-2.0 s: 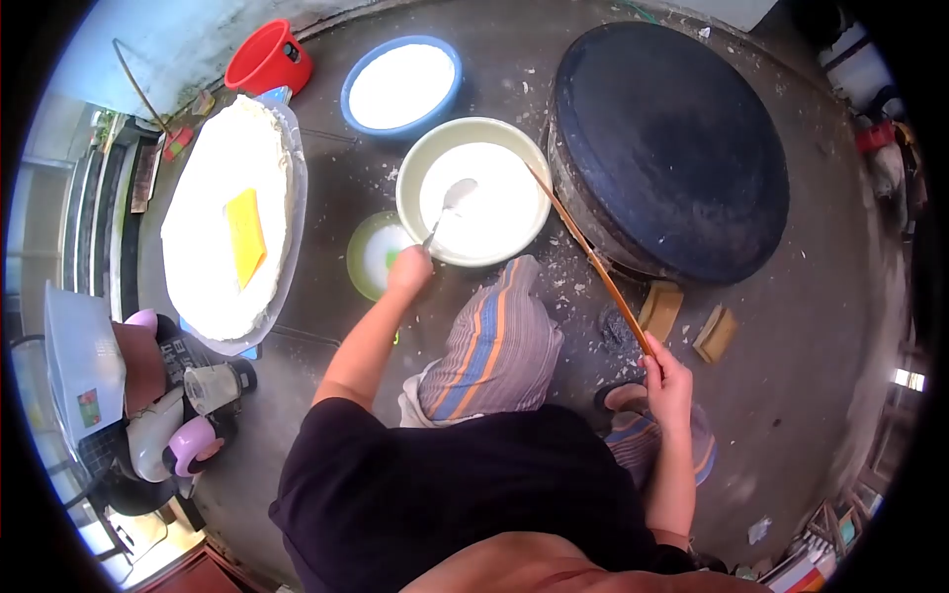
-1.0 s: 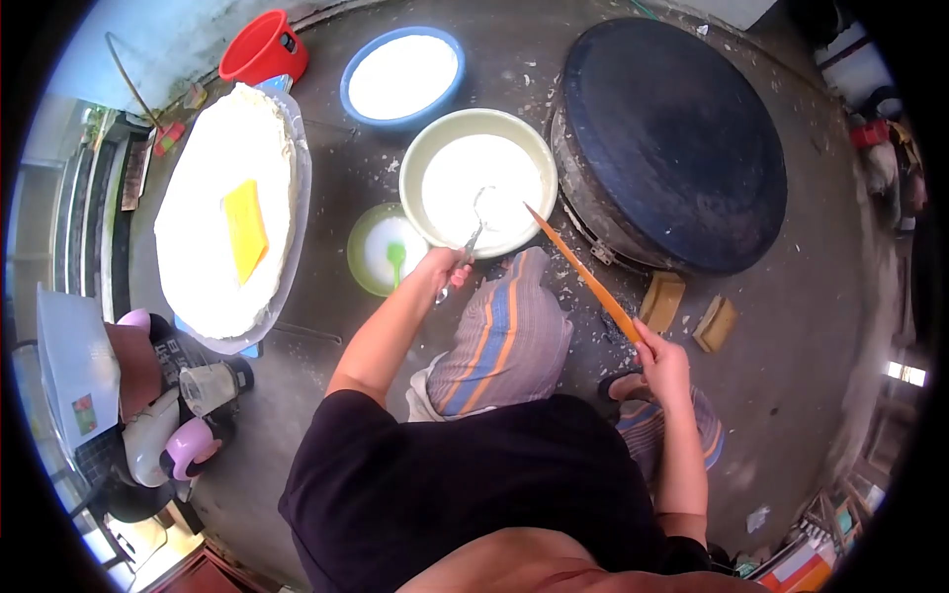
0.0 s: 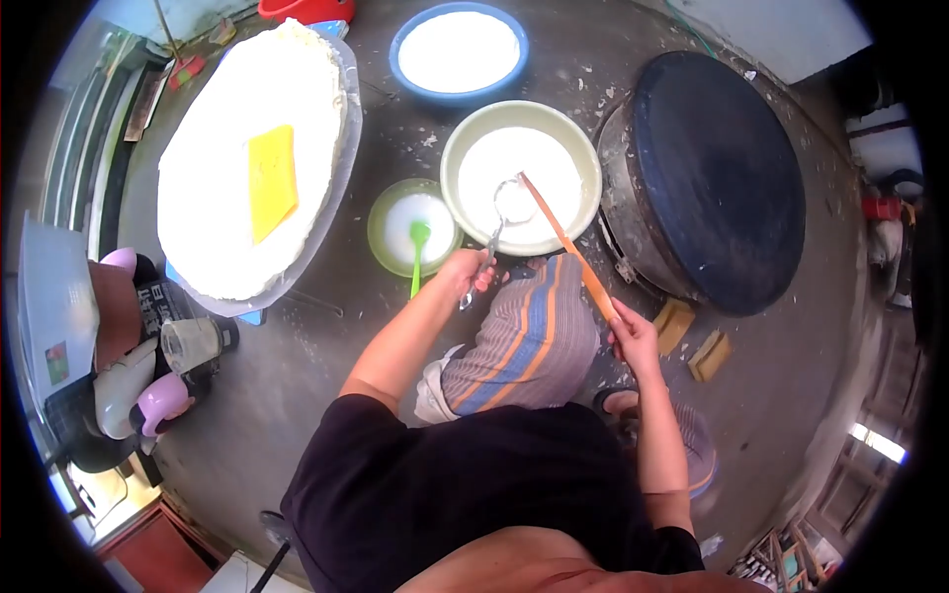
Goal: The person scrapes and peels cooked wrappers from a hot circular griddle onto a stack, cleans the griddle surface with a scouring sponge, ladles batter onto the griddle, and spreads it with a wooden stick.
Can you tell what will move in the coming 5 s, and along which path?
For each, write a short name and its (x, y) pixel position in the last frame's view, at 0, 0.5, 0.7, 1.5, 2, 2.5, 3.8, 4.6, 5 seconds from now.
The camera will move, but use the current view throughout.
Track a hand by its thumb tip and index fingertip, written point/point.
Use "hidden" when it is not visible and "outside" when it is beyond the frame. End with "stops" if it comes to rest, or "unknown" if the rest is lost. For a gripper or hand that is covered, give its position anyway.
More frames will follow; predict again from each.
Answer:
metal ladle: (495, 236) (496, 239) (495, 237) (501, 200) (506, 215) (519, 219) (513, 220) (511, 199) (495, 233)
long wooden spreading stick: (574, 252) (507, 222) (470, 222) (638, 264) (637, 282) (646, 290) (648, 293) (667, 277) (651, 280)
left hand: (485, 252)/(490, 262) (490, 252)/(495, 265) (492, 253)/(497, 265) (482, 247)/(477, 250) (474, 246)/(470, 246) (489, 242)/(482, 245) (496, 243)/(488, 249) (466, 252)/(484, 256) (476, 251)/(486, 258)
right hand: (613, 319)/(611, 301) (599, 265)/(579, 246) (525, 239)/(506, 224) (671, 365)/(673, 357) (659, 380)/(666, 371) (665, 386)/(671, 377) (662, 384)/(669, 375) (673, 389)/(675, 380) (659, 389)/(658, 380)

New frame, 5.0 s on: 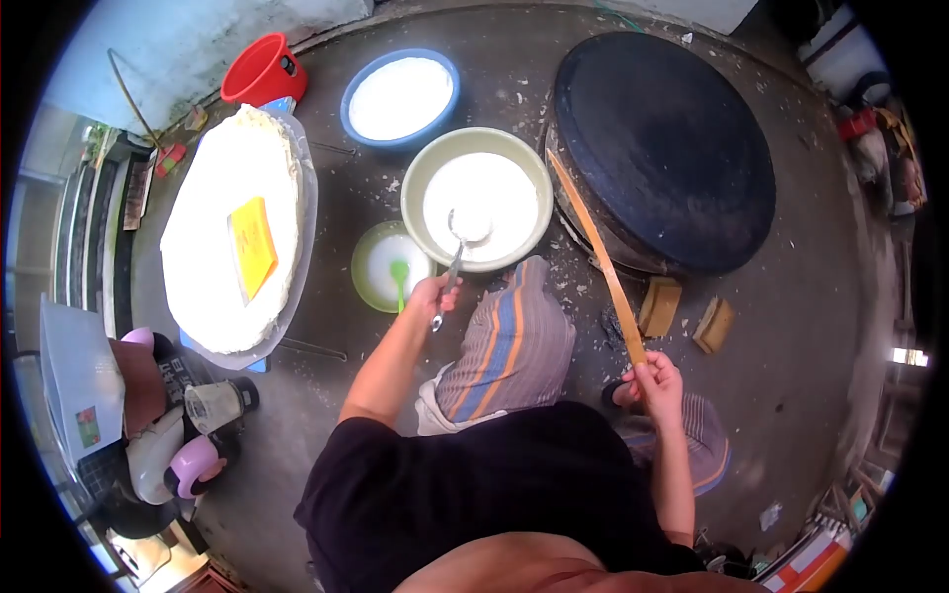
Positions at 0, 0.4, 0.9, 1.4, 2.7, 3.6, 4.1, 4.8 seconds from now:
metal ladle: (458, 254) (430, 222) (549, 79) (587, 97) (554, 80) (483, 210) stops
long wooden spreading stick: (603, 258) (594, 246) (645, 198) (661, 159) (621, 126) (627, 109) (677, 100) (695, 107)
left hand: (444, 274)/(454, 279) (406, 277)/(423, 278) (532, 121)/(547, 129) (589, 134)/(596, 140) (529, 110)/(562, 107) (469, 235)/(488, 228) stops
right hand: (639, 363)/(637, 355) (637, 339)/(637, 330) (674, 300)/(677, 278) (688, 236)/(695, 211) (657, 181)/(656, 155) (655, 157)/(654, 138) (689, 148)/(690, 131) (700, 152)/(706, 133)

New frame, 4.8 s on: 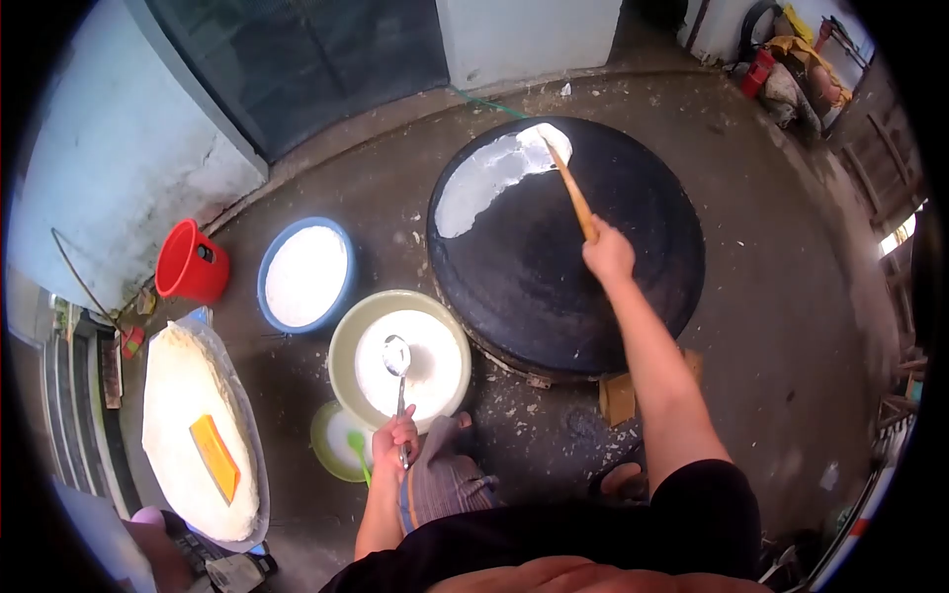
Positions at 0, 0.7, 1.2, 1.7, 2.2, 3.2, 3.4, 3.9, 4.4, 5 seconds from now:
metal ladle: (400, 393) (400, 391) (401, 389) (396, 394) (361, 396) (390, 395) (388, 393) (389, 400) (385, 405) (379, 409)
long wooden spreading stick: (574, 193) (602, 201) (595, 211) (648, 205) (680, 215) (648, 217) (614, 226) (583, 239) (568, 259) (541, 300)
left hand: (394, 414)/(409, 407) (393, 413)/(407, 407) (393, 412)/(409, 406) (389, 416)/(404, 411) (353, 420)/(370, 413) (383, 424)/(405, 416) (380, 425)/(405, 418) (381, 428)/(405, 420) (378, 432)/(403, 424) (374, 438)/(399, 429)
right hand: (594, 241)/(595, 215) (609, 247)/(618, 222) (607, 259)/(611, 228) (652, 252)/(661, 229) (690, 244)/(689, 230) (662, 256)/(657, 246) (642, 258)/(637, 249) (611, 275)/(606, 262) (609, 299)/(601, 286) (592, 333)/(585, 316)

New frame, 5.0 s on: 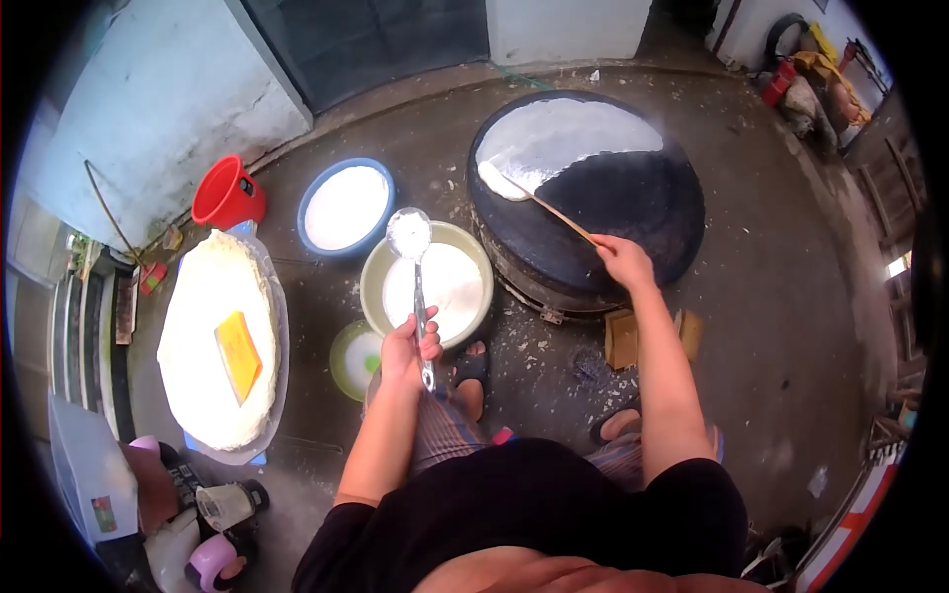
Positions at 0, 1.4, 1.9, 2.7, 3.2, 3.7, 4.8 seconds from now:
metal ladle: (418, 289) (395, 301) (395, 304) (408, 303) (425, 300) (445, 295) (471, 272)
long wooden spreading stick: (562, 218) (480, 253) (521, 290) (572, 308) (569, 313) (660, 293) (684, 252)
left hand: (410, 316)/(433, 310) (389, 328)/(411, 322) (389, 331)/(411, 325) (399, 327)/(422, 323) (414, 322)/(437, 319) (432, 318)/(455, 315) (458, 292)/(479, 288)
right hand: (602, 249)/(597, 236) (474, 286)/(485, 251) (508, 321)/(531, 284) (564, 348)/(580, 307) (581, 350)/(582, 321) (666, 335)/(669, 309) (708, 276)/(699, 259)

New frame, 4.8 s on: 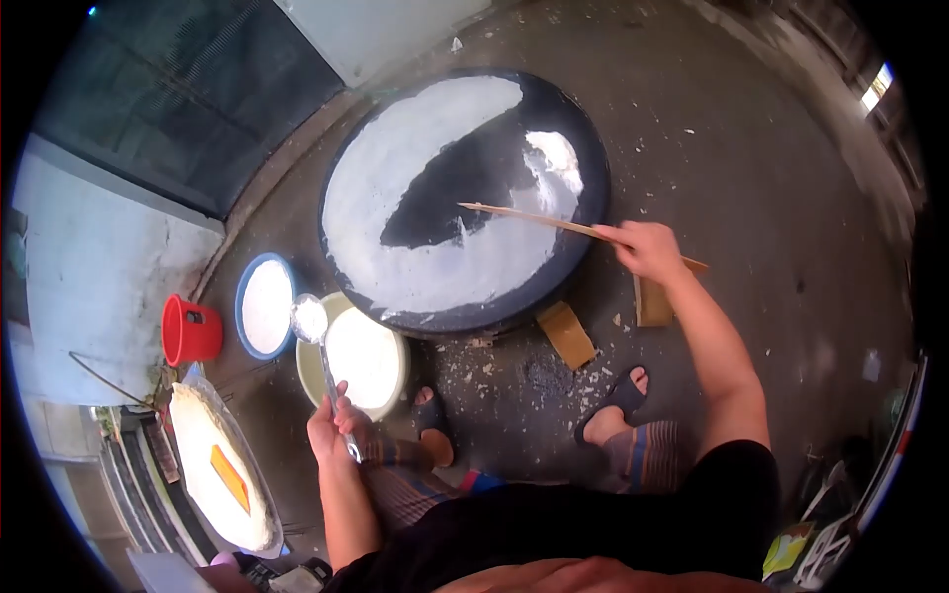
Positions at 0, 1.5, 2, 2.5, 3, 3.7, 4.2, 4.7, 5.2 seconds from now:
metal ladle: (328, 371) (320, 380) (313, 387) (310, 391) stops
long wooden spreading stick: (578, 228) (532, 170) (502, 187) (493, 201) (464, 235) (423, 301) (486, 272) (517, 250) (555, 239)
left hand: (323, 395)/(340, 383) (316, 408)/(335, 397) (312, 416)/(331, 406) (310, 419)/(329, 409) unknown
right hand: (625, 244)/(602, 229) (553, 187)/(545, 178) (533, 212)/(532, 204) (521, 223)/(518, 211) (502, 251)/(493, 241) (465, 332)/(445, 311) (517, 311)/(503, 285) (535, 299)/(537, 270) (573, 290)/(578, 268)

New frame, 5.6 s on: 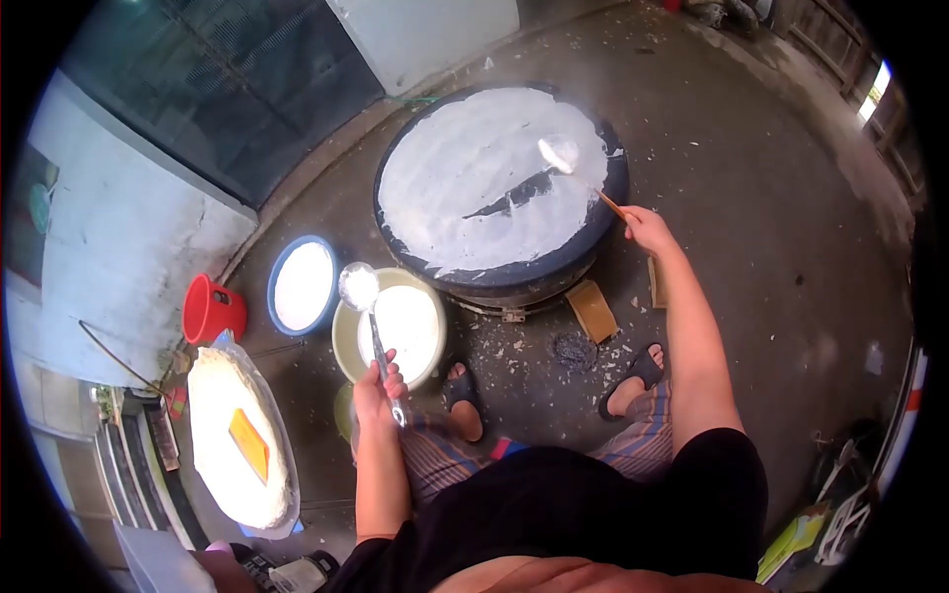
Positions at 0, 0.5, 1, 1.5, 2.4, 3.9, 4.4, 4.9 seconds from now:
metal ladle: (375, 335) (379, 335) (387, 336) (408, 328) (333, 316) (362, 374) stops
long wooden spreading stick: (603, 197) (609, 206) (558, 254) (512, 270) (450, 298) (566, 264) (512, 211) (468, 203)
left hand: (371, 361)/(391, 353) (374, 361)/(393, 353) (382, 360)/(403, 356) (414, 353)/(429, 354) (333, 334)/(351, 319) (416, 288)/(428, 276) (423, 292)/(438, 280) (428, 289)/(443, 280)
right hand: (627, 213)/(622, 207) (623, 238)/(617, 230) (582, 277)/(577, 267) (542, 296)/(537, 285) (491, 326)/(488, 312) (574, 311)/(583, 277) (537, 248)/(535, 226) (489, 220)/(483, 209)

